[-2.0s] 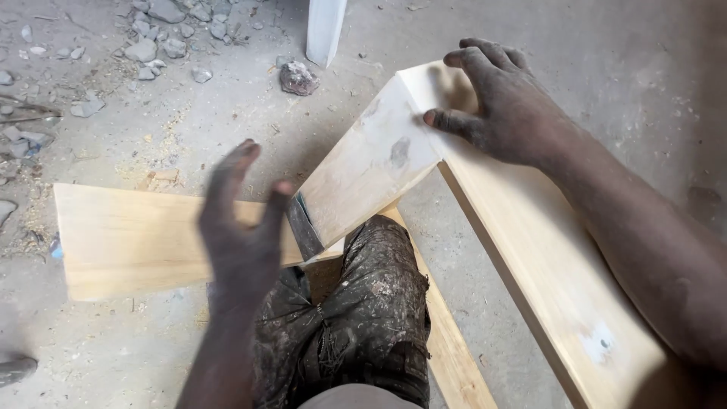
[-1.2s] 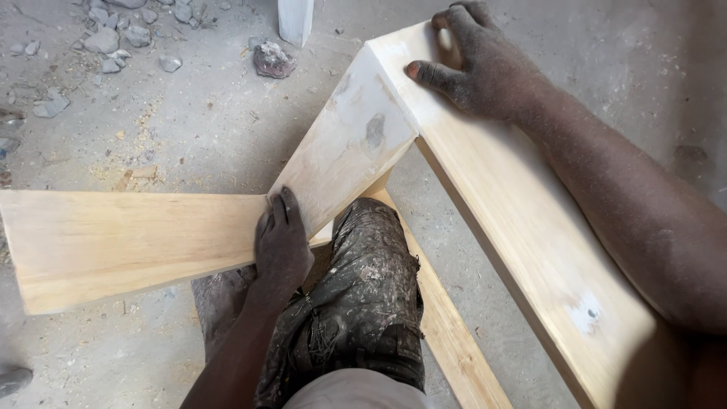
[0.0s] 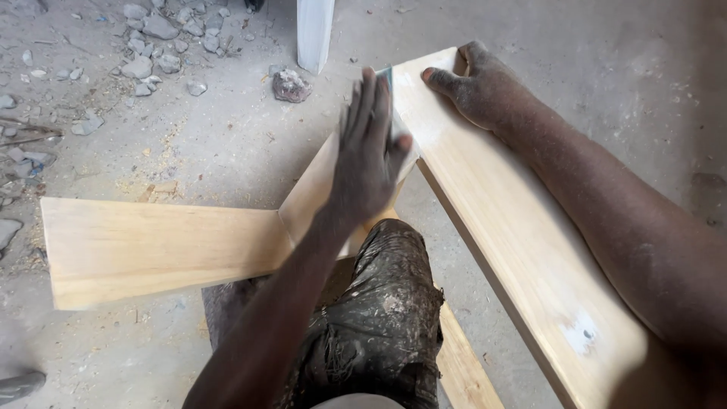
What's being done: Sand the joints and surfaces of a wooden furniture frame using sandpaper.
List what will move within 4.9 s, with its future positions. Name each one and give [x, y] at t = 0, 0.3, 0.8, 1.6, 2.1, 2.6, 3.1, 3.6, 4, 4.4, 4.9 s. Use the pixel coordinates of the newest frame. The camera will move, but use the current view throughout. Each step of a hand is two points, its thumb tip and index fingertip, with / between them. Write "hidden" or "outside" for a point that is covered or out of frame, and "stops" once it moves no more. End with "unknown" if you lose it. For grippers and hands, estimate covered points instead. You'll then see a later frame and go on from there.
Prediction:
folded gray sandpaper: [384, 97] [389, 138] [375, 114] [378, 157] [375, 158] [372, 141] [371, 130] [360, 97] [366, 97] [383, 126] [373, 117]
wooden furniture frame: [411, 150] [411, 158] [402, 158] [392, 148] [395, 153] [394, 156] [394, 155] [392, 151] [396, 151] [402, 147] [399, 146]
left hand: [412, 141]/[381, 82] [415, 169]/[385, 114] [400, 161]/[373, 109] [404, 188]/[373, 130] [398, 192]/[372, 136] [399, 177]/[367, 121] [398, 160]/[367, 107] [389, 141]/[357, 87] [390, 126]/[360, 75] [409, 161]/[376, 105] [394, 155]/[369, 100]
right hand: [426, 73]/[455, 68] [423, 82]/[456, 71] [418, 84]/[452, 73] [417, 76]/[449, 67] [416, 82]/[452, 82] [413, 86]/[445, 87] [411, 89]/[443, 89] [409, 80]/[446, 75] [414, 79]/[451, 73] stops

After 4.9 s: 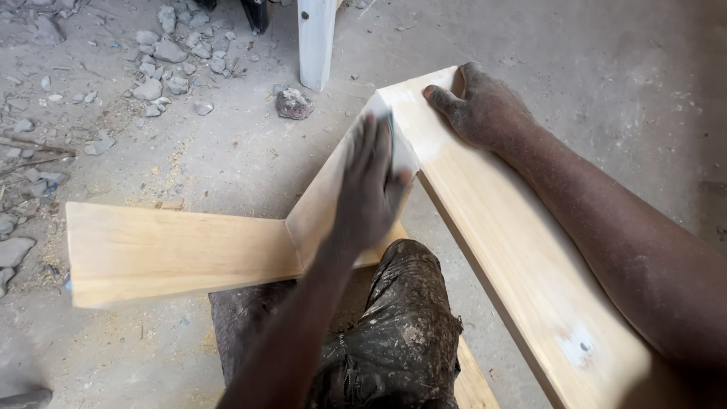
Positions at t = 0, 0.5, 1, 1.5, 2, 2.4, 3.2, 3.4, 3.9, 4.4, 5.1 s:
folded gray sandpaper: [386, 136] [378, 129] [373, 122] [372, 111] [369, 119] [384, 124] [387, 159] [375, 113] [396, 127] [377, 241] [386, 192]
wooden furniture frame: [410, 161] [412, 170] [405, 175] [401, 173] [401, 172] [414, 165] [408, 170] [408, 168] [420, 178] [406, 169] [411, 173]
left hand: [409, 172]/[380, 119] [409, 167]/[371, 117] [403, 158]/[368, 110] [396, 147]/[363, 101] [395, 154]/[363, 108] [415, 163]/[378, 111] [414, 197]/[380, 143] [406, 155]/[371, 106] [425, 171]/[388, 119] [386, 262]/[364, 232] [395, 186]/[364, 160]
right hand: [427, 95]/[460, 89] [419, 101]/[450, 93] [414, 102]/[444, 98] [415, 99]/[445, 98] [416, 102]/[446, 92] [426, 96]/[460, 84] [423, 97]/[457, 86] [420, 96]/[455, 87] [423, 102]/[456, 93] [425, 100]/[456, 89] [421, 106]/[453, 94]

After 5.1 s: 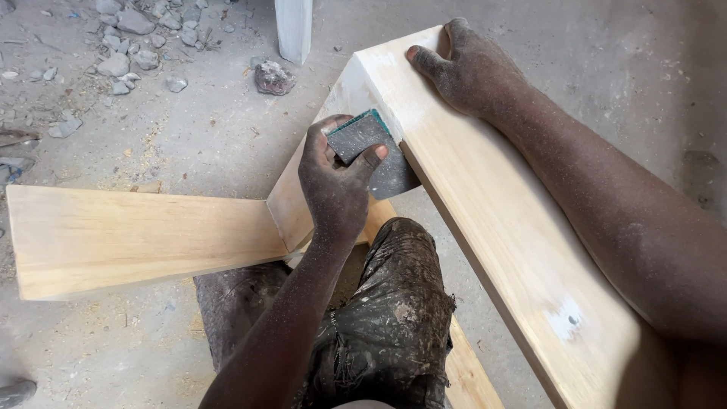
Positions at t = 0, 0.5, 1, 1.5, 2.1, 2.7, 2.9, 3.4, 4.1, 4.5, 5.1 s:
folded gray sandpaper: [373, 153] [371, 147] [377, 142] [374, 158] [372, 171] [376, 148] [370, 161] [372, 142] [372, 152] [372, 148] [355, 178]
wooden furniture frame: [400, 133] [401, 132] [405, 132] [394, 131] [388, 136] [397, 130] [386, 129] [388, 121] [381, 118] [381, 115] [389, 115]
left hand: [383, 146]/[349, 117] [389, 144]/[338, 118] [397, 150]/[363, 137] [388, 161]/[361, 157] [393, 162]/[370, 166] [389, 151]/[367, 155] [387, 160]/[365, 164] [389, 142]/[365, 143] [385, 150]/[363, 154] [385, 146]/[364, 148] [371, 180]/[351, 176]
right hand: [413, 55]/[448, 42] [408, 55]/[442, 37] [412, 54]/[447, 33] [406, 59]/[438, 43] [405, 63]/[440, 40] [402, 56]/[432, 47] [404, 53]/[434, 30] [403, 38]/[428, 60] [404, 37]/[428, 61] [401, 38]/[428, 61] [413, 35]/[445, 27]

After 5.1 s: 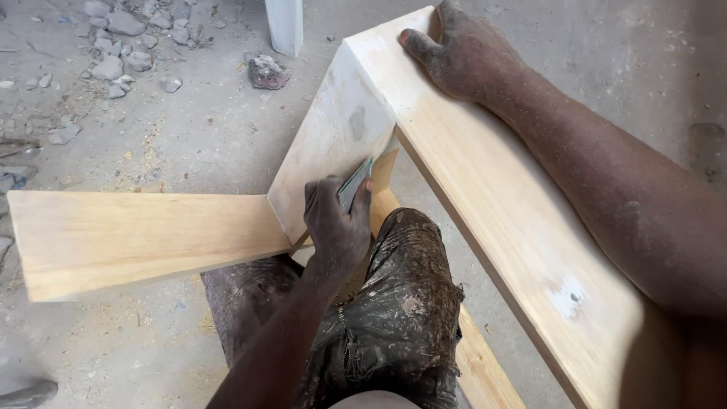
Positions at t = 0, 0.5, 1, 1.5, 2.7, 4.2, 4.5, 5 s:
folded gray sandpaper: [354, 184] [368, 140] [333, 155] [360, 148] [386, 113] [406, 109] [426, 118] [413, 134]
wooden furniture frame: [387, 119] [398, 132] [386, 134] [400, 141] [410, 139] [421, 138] stops
left hand: [371, 185]/[350, 182] [392, 140]/[359, 139] [335, 140]/[320, 135] [367, 131]/[349, 109] [387, 121]/[367, 72] [407, 109]/[389, 52] [423, 113]/[411, 62] [416, 135]/[396, 82]
right hand: [406, 39]/[438, 29] [400, 51]/[434, 32] [400, 55]/[432, 45] [416, 60]/[449, 50] [422, 56]/[458, 50] [427, 55]/[462, 52] [428, 49]/[456, 53] [427, 52]/[454, 54]

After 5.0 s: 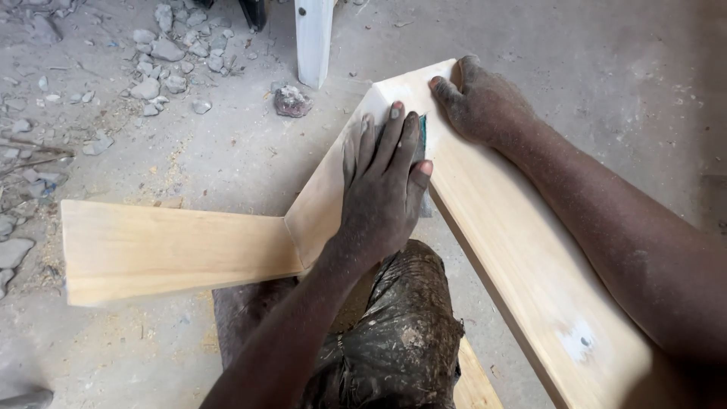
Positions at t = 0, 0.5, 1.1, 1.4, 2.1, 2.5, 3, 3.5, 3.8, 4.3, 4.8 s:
folded gray sandpaper: [420, 153] [421, 151] [388, 121] [391, 160] [404, 208] [405, 201] [408, 205] [405, 183] [405, 191] [394, 157] [385, 138]
wooden furniture frame: [432, 165] [432, 169] [408, 162] [408, 160] [411, 156] [411, 153] [414, 156] [414, 164] [417, 166] [417, 165] [414, 159]
left hand: [423, 154]/[407, 108] [423, 153]/[410, 104] [384, 115]/[365, 76] [386, 148]/[366, 105] [446, 255]/[387, 157] [439, 217]/[387, 150] [439, 208]/[393, 144] [436, 194]/[390, 132] [436, 204]/[394, 138] [424, 174]/[380, 108] [417, 154]/[374, 95]

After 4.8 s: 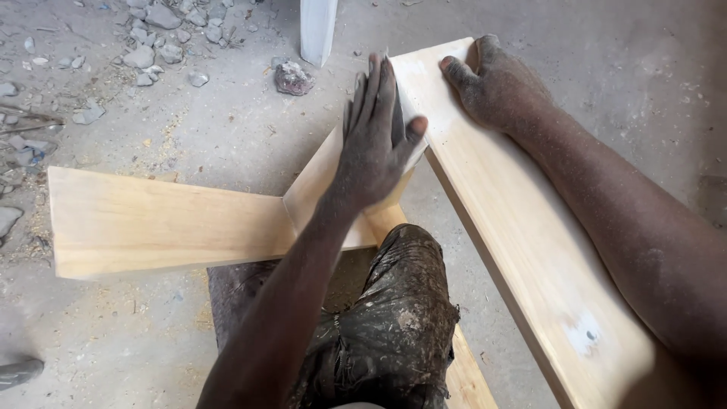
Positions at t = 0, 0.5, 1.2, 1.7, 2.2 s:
folded gray sandpaper: [396, 117] [400, 114] [394, 128] [419, 88] [295, 193]
wooden furniture frame: [423, 141] [422, 142] [416, 154] [448, 143] [447, 132]
left hand: [428, 136]/[387, 71] [432, 131]/[386, 66] [424, 140]/[378, 73] [437, 90]/[416, 68] [314, 193]/[299, 169]
right hand: [445, 63]/[477, 60] [442, 67]/[476, 61] [431, 72]/[463, 71] [471, 76]/[503, 80] [472, 60]/[502, 64]

